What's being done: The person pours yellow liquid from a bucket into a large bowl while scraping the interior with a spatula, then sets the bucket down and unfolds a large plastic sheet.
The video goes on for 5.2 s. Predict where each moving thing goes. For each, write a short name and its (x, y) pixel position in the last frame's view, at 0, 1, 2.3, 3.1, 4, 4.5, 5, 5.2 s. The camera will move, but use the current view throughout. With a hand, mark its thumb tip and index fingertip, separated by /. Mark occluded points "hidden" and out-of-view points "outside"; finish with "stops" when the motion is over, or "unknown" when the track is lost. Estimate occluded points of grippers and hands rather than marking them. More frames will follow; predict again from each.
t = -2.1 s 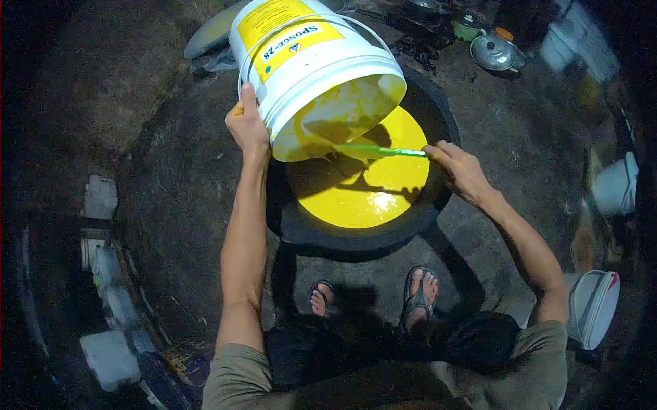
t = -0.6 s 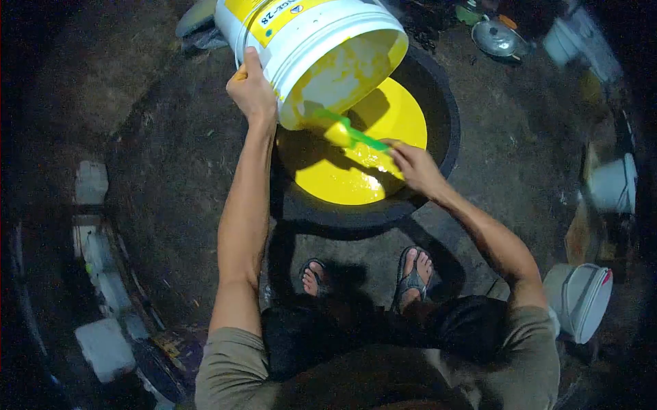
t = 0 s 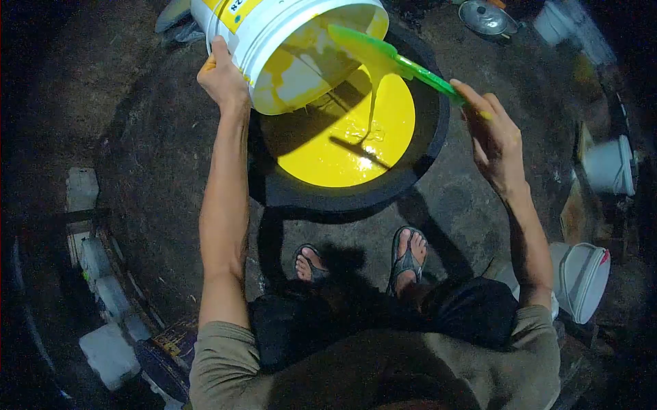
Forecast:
white bucket with yellow label: (289, 39) (287, 38) (285, 34) (279, 18) (279, 19) (279, 19) (281, 21) (281, 29)
green spatula: (398, 64) (382, 100) (381, 82) (384, 126) (393, 133) (387, 122) (398, 128) (397, 95)
left hand: (220, 40)/(240, 56) (208, 43)/(225, 42) (212, 41)/(230, 45) (205, 38)/(225, 38) (202, 37)/(222, 34) (199, 40)/(217, 37) (203, 33)/(220, 32) (198, 42)/(215, 42)
right hand: (470, 122)/(456, 84) (430, 129)/(415, 105) (455, 129)/(439, 97) (437, 162)/(421, 136) (437, 164)/(423, 138) (443, 163)/(426, 134) (444, 161)/(428, 137) (441, 122)/(428, 115)

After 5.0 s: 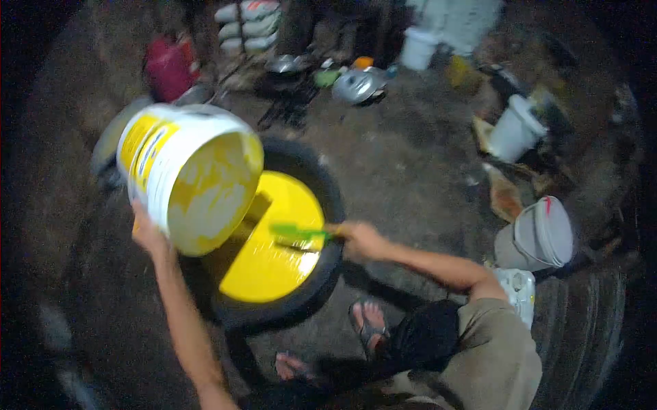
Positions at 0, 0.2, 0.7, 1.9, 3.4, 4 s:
white bucket with yellow label: (190, 176) (192, 181) (195, 188) (191, 177) (186, 177) (189, 189)
green spatula: (302, 233) (290, 208) (213, 171) (272, 216) (301, 247) (271, 206)
left hand: (138, 197)/(149, 193) (136, 203)/(147, 200) (138, 209)/(148, 201) (138, 204)/(150, 199) (137, 205)/(151, 198) (130, 209)/(142, 202)
right hand: (348, 240)/(328, 229) (329, 214)/(319, 212) (231, 191)/(225, 181) (338, 232)/(320, 212) (350, 251)/(325, 237) (316, 204)/(298, 195)

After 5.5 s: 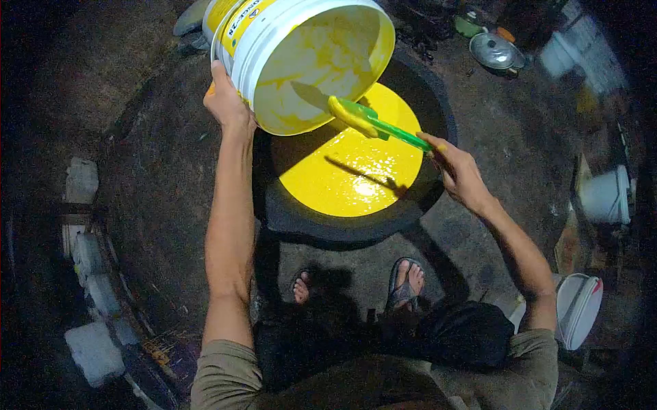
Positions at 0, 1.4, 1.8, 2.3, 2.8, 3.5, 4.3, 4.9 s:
white bucket with yellow label: (299, 57) (302, 64) (296, 53) (297, 70) (298, 74) (304, 77) (296, 51) (296, 57)
green spatula: (382, 126) (393, 172) (395, 180) (382, 109) (352, 131) (397, 163) (366, 80) (356, 84)
left hand: (216, 64)/(238, 69) (219, 60)/(236, 60) (216, 61)/(236, 67) (219, 68)/(237, 64) (220, 68)/(236, 67) (220, 67)/(237, 68) (228, 48)/(248, 51) (226, 56)/(243, 55)
right hand: (440, 160)/(423, 133) (448, 205)/(428, 180) (443, 195)/(425, 174) (418, 125)/(414, 117) (386, 134)/(380, 128) (448, 196)/(436, 176) (407, 115)/(394, 88) (391, 117)/(383, 96)

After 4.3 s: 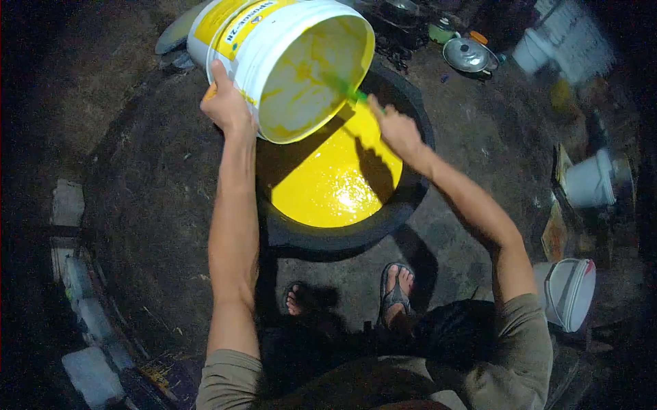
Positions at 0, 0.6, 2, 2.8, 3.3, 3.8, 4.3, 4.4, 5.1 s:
white bucket with yellow label: (282, 64) (281, 70) (294, 44) (297, 48) (293, 53) (283, 68) (276, 82) (278, 83) (272, 57)
green spatula: (347, 90) (338, 94) (364, 67) (333, 35) (306, 72) (247, 110) (355, 116) (373, 131) (380, 173)
left hand: (218, 61)/(236, 64) (215, 69)/(230, 68) (239, 20)/(249, 35) (245, 15)/(251, 35) (233, 36)/(244, 44) (219, 67)/(227, 66) (201, 73)/(208, 72) (202, 75)/(208, 73) (204, 61)/(214, 62)
right hand: (388, 122)/(375, 97) (373, 124)/(364, 105) (405, 105)/(391, 74) (347, 71)/(348, 72) (337, 91)/(335, 89) (264, 138)/(265, 143) (404, 143)/(400, 131) (425, 163)/(423, 148) (428, 198)/(417, 182)

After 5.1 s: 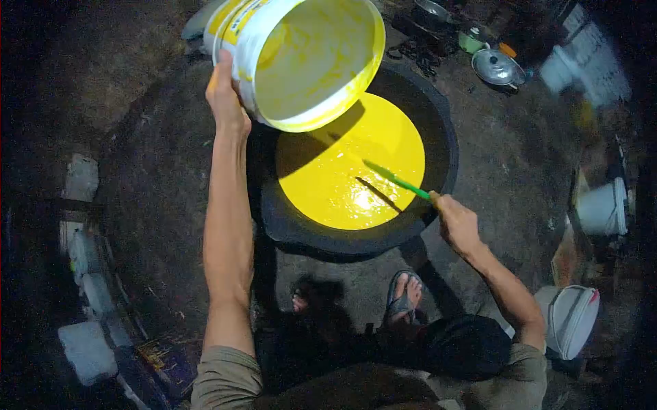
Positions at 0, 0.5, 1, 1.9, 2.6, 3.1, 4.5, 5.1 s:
white bucket with yellow label: (298, 55) (311, 48) (321, 42) (316, 41) (313, 50) (305, 70) (305, 79) (310, 78)
green spatula: (398, 181) (399, 104) (368, 49) (358, 41) (316, 100) (387, 138) (393, 104) (348, 148)
left hand: (227, 56)/(238, 57) outside outside outside (333, 7)/(310, 9) (300, 26)/(286, 29) (312, 36)/(296, 46) (313, 44)/(297, 53)
right hand: (444, 212)/(434, 195) (443, 140)/(436, 127) (399, 82)/(390, 55) (376, 74)/(373, 68) (340, 126)/(331, 112) (447, 190)/(438, 162) (428, 125)/(424, 111) (386, 157)/(377, 152)

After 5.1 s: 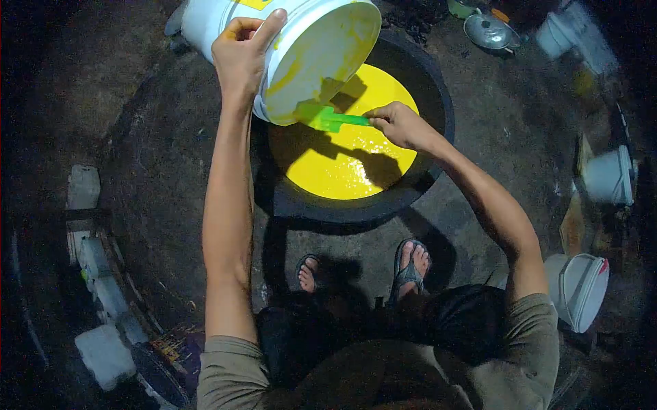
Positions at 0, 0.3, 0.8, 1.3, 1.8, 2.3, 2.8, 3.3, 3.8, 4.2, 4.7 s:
white bucket with yellow label: (285, 51) (282, 58) (280, 58) (284, 48) (283, 43) (270, 45) (266, 50) (237, 81) (238, 82) (235, 74) (229, 71)
green spatula: (337, 118) (371, 122) (394, 146) (317, 59) (278, 94) (393, 155) (364, 76) (196, 36) (237, 80) (212, 52) (226, 22)
left hand: (283, 18)/(270, 29) (258, 19)/(253, 33) (226, 28)/(233, 53) (223, 29)/(235, 51) (215, 37)/(229, 52) (185, 57)/(200, 49) (178, 71)/(198, 58) (169, 110)/(177, 98) (171, 110)/(181, 95) (175, 108)/(192, 88) (173, 114)/(185, 97)
right hand: (377, 123)/(367, 119) (423, 140)/(410, 124) (447, 169)/(429, 146) (345, 87)/(345, 87) (308, 111)/(293, 99) (436, 177)/(425, 161) (409, 93)/(408, 85) (202, 59)/(201, 59) (252, 94)/(252, 96) (226, 79)/(216, 75) (233, 37)/(234, 42)

